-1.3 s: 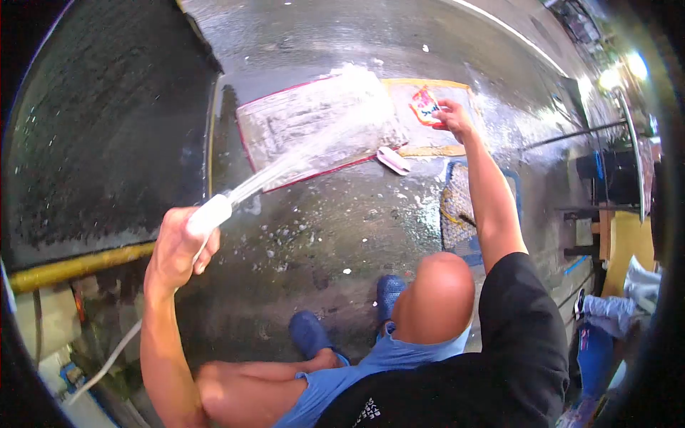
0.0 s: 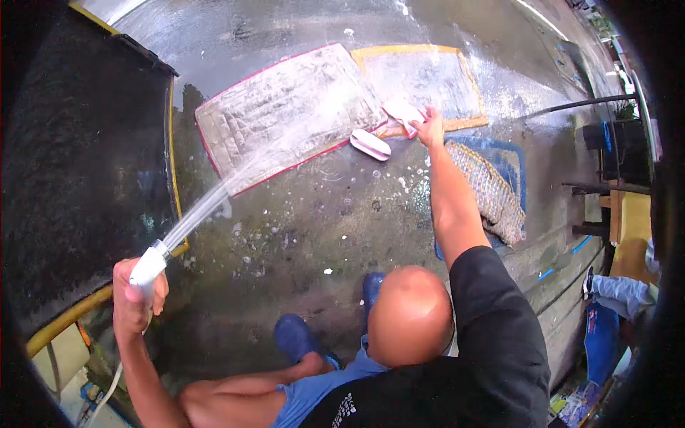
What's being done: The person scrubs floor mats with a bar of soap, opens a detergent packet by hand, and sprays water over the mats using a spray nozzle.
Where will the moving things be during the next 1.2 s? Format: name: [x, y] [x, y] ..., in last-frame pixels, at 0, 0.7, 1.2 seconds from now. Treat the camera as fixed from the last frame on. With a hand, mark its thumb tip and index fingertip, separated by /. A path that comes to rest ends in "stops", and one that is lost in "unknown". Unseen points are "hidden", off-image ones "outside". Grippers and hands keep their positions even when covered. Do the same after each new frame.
white spray nozzle with hose: [149, 266] [143, 282] [142, 291]
red and white detergent packet: [405, 113] [424, 83] [440, 74]
left hand: [128, 296]/[157, 300] [121, 314]/[155, 312] [123, 331]/[151, 324]
right hand: [407, 125]/[421, 109] [430, 93]/[432, 97] [453, 75]/[454, 80]

